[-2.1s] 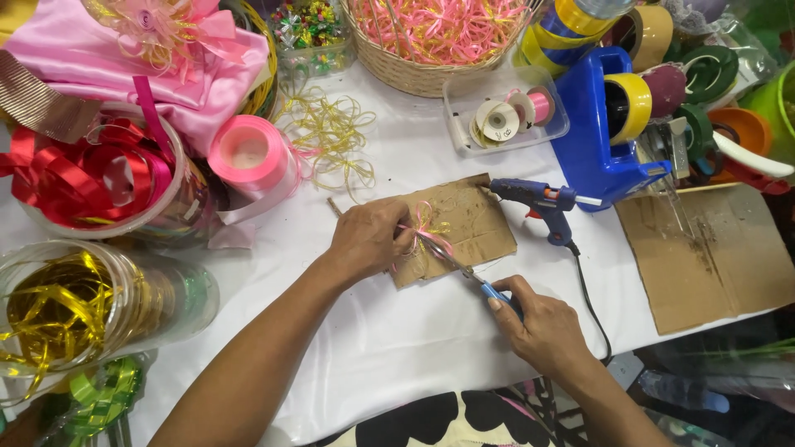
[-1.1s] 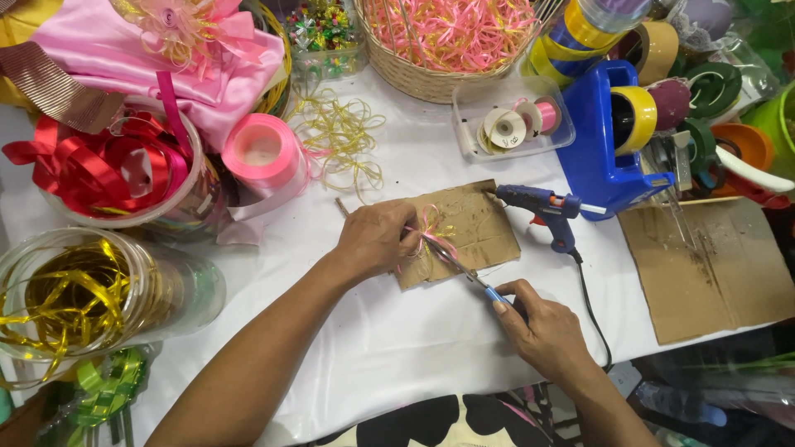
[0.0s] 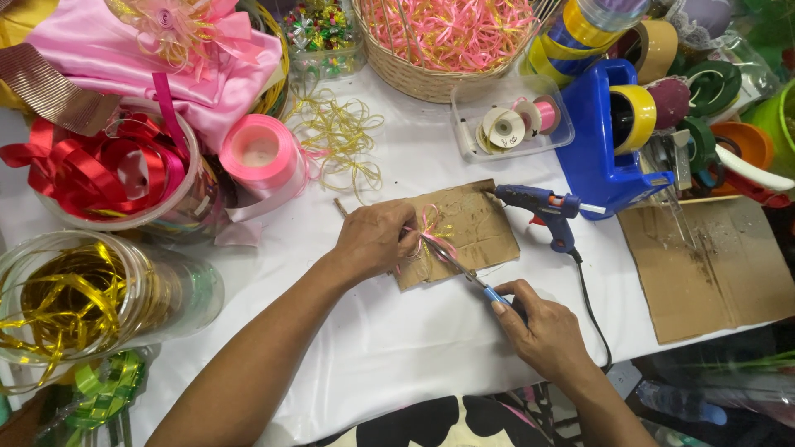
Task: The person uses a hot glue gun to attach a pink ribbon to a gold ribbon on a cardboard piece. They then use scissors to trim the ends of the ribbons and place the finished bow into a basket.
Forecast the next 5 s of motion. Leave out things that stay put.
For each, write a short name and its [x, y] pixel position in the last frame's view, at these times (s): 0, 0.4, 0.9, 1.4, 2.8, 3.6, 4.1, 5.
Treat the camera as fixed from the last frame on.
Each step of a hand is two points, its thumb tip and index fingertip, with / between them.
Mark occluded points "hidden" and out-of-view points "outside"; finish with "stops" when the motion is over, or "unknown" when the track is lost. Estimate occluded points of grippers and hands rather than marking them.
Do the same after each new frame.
blue-handled scissors: [476, 278] [470, 277] [471, 277] [474, 275] [479, 278] [700, 246] [792, 249] [451, 288]
pink and gold ribbon bow: [425, 235] [423, 234] [424, 232] [425, 229] [425, 231] [426, 232] [341, 175] [461, 236]
left hand: [406, 235]/[404, 235] [405, 232]/[399, 234] [406, 233]/[400, 234] [414, 231]/[407, 226] [410, 229]/[405, 227] [412, 227]/[402, 232] [332, 175]/[320, 172] [430, 230]/[410, 232]
right hand: [498, 305]/[500, 296] [491, 300]/[490, 293] [494, 301]/[491, 297] [502, 298]/[490, 297] [495, 305]/[505, 302] [769, 281]/[708, 271] outside/[790, 266] [464, 323]/[474, 295]

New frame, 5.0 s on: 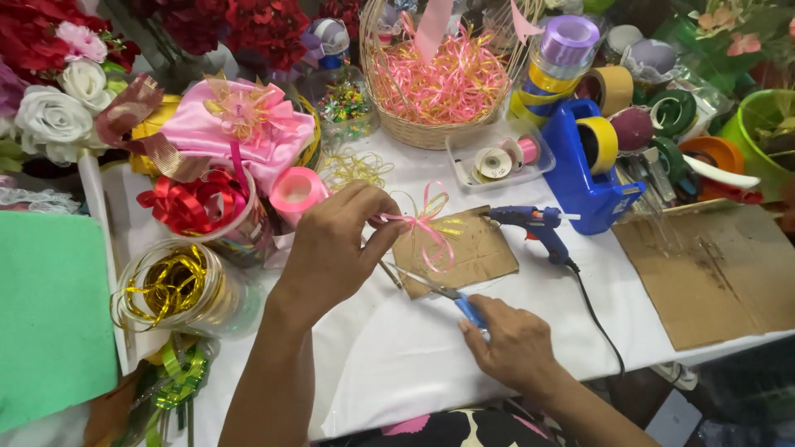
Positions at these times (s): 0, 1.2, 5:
blue-handled scissors: [452, 296] [435, 301] [435, 301]
pink and gold ribbon bow: [425, 223] [406, 236] hidden
right hand: [463, 323]/[471, 299] [404, 244]/[406, 243] [343, 191]/[341, 184]

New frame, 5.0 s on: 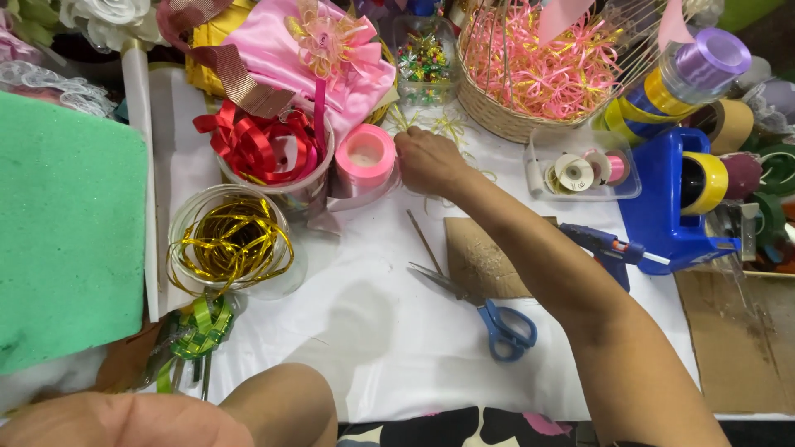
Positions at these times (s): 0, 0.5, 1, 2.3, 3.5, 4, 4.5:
pink ribbon bow: hidden [456, 89] [496, 207] [455, 231] [465, 244] [467, 261] [450, 268]
right hand: [404, 160]/[402, 152] [486, 101]/[480, 100] [497, 218]/[499, 218] [474, 234]/[464, 234] [478, 248]/[471, 239] [484, 265]/[477, 260] [467, 271]/[460, 268]

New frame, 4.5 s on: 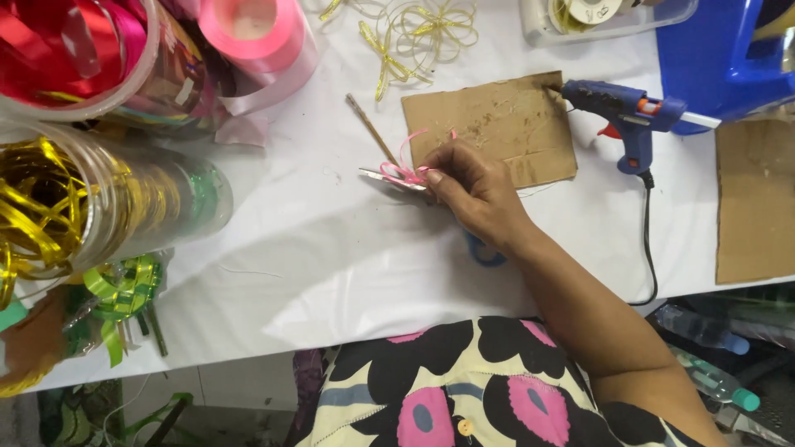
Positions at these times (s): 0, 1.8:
pink ribbon bow: [409, 171] [443, 157]
right hand: [431, 173]/[422, 169] [469, 154]/[462, 151]

